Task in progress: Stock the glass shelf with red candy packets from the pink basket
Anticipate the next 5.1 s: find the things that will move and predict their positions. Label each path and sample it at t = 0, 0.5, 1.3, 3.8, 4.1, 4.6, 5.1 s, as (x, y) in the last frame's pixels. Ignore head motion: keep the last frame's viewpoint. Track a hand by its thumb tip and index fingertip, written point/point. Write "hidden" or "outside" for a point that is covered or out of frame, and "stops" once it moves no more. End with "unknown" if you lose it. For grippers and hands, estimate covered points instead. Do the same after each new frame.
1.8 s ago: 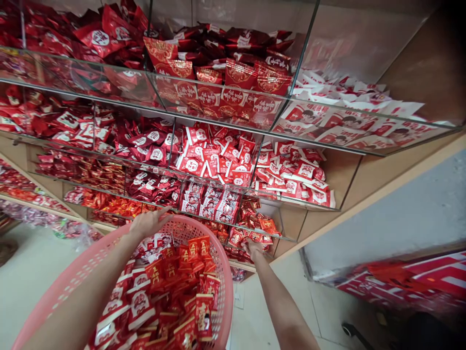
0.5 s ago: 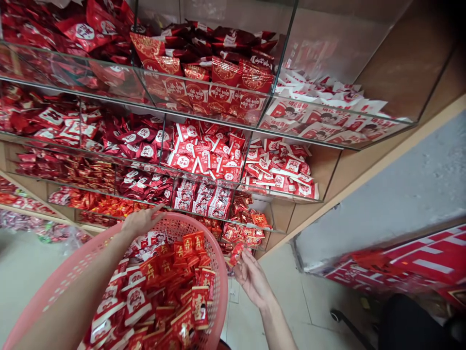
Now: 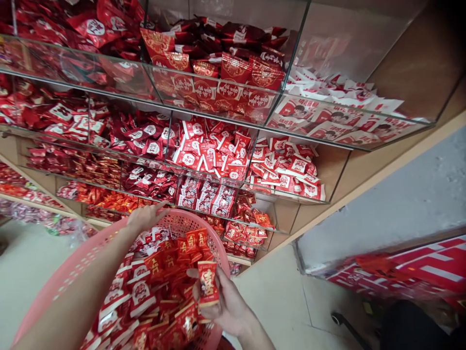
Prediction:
red candy packet with gold character: (208, 283) (207, 280) (146, 337) hidden hidden hidden hidden
small red candy packet: hidden hidden hidden hidden (241, 243) (203, 261) (189, 270)
right hand: (215, 261)/(194, 278) (208, 263)/(194, 275) (147, 331)/(145, 323) (238, 233)/(235, 234) (245, 241)/(241, 239) (214, 252)/(210, 253) (198, 262)/(197, 266)

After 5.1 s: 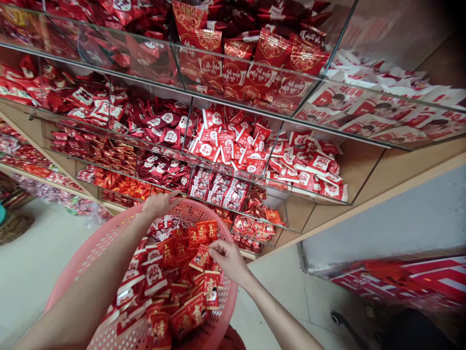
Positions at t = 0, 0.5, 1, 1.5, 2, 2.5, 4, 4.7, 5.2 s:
pink plastic basket: (150, 279) (151, 279) (151, 277) (151, 275) (152, 271) (152, 270) (151, 273) (151, 271) (150, 276)
small red candy packet: (201, 258) (191, 261) (196, 268) hidden hidden hidden hidden hidden hidden
small red candy packet: hidden hidden hidden hidden hidden hidden hidden (248, 233) (214, 257)
right hand: (209, 250)/(208, 254) (197, 253)/(201, 259) (208, 262)/(201, 262) (211, 263)/(205, 260) (258, 232)/(257, 229) (256, 226)/(265, 225) (261, 225)/(263, 227) (258, 229)/(256, 232) (218, 245)/(221, 249)

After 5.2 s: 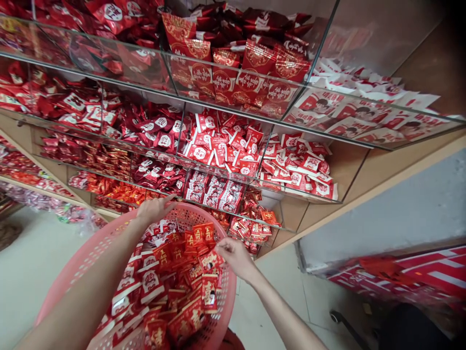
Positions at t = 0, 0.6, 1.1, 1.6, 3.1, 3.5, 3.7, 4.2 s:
small red candy packet: (211, 261) (202, 266) (202, 265) hidden hidden hidden hidden hidden
small red candy packet: hidden hidden hidden hidden hidden (254, 249) (247, 254) (226, 261)
right hand: (214, 248)/(218, 252) (208, 251)/(208, 260) (212, 253)/(212, 254) (256, 231)/(253, 236) unknown

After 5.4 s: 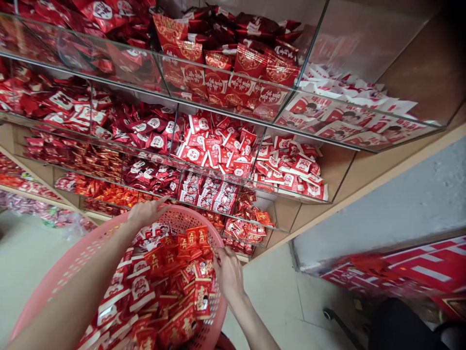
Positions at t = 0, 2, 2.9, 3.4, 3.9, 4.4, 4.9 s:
pinkish-red candy packet: hidden hidden (230, 254) (216, 261) (212, 257) (208, 261) (205, 267)
right hand: (218, 256)/(213, 253) (242, 215)/(244, 216) (236, 249)/(236, 248) (225, 248)/(225, 255) (224, 247)/(222, 245) (219, 251)/(217, 249) (215, 259)/(211, 259)

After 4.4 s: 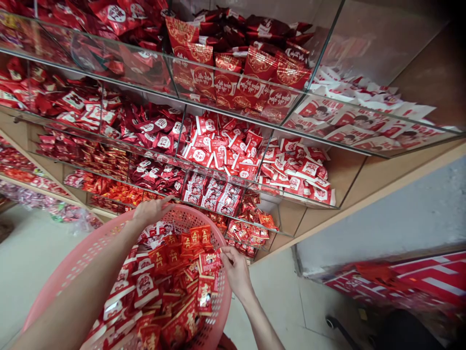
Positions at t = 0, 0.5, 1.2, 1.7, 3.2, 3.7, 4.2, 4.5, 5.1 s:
pinkish-red candy packet: (210, 262) (208, 268) (207, 275) (208, 274) hidden hidden hidden hidden hidden
right hand: (222, 253)/(219, 250) (217, 260)/(213, 260) (220, 266)/(215, 259) (224, 271)/(214, 265) unknown

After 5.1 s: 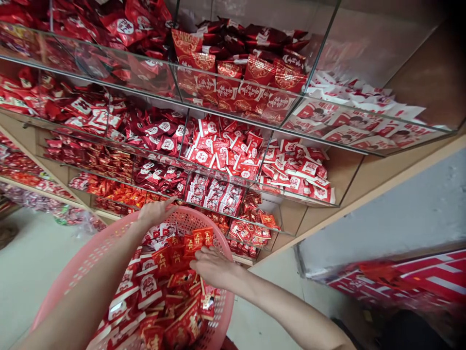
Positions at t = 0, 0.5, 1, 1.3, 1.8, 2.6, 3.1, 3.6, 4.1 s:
pink plastic basket: (145, 286) (145, 285) (145, 281) (146, 280) (147, 277) (147, 277) (146, 278) (147, 283) (146, 285)
small red candy packet: hidden hidden hidden hidden hidden hidden (254, 241) (248, 244) (178, 281)
right hand: (202, 268)/(196, 275) (193, 276)/(192, 280) (196, 249)/(195, 254) (248, 234)/(247, 236) (252, 240)/(258, 239) (252, 239)/(255, 241) (249, 241)/(253, 239) (242, 245)/(244, 238) (189, 280)/(184, 275)

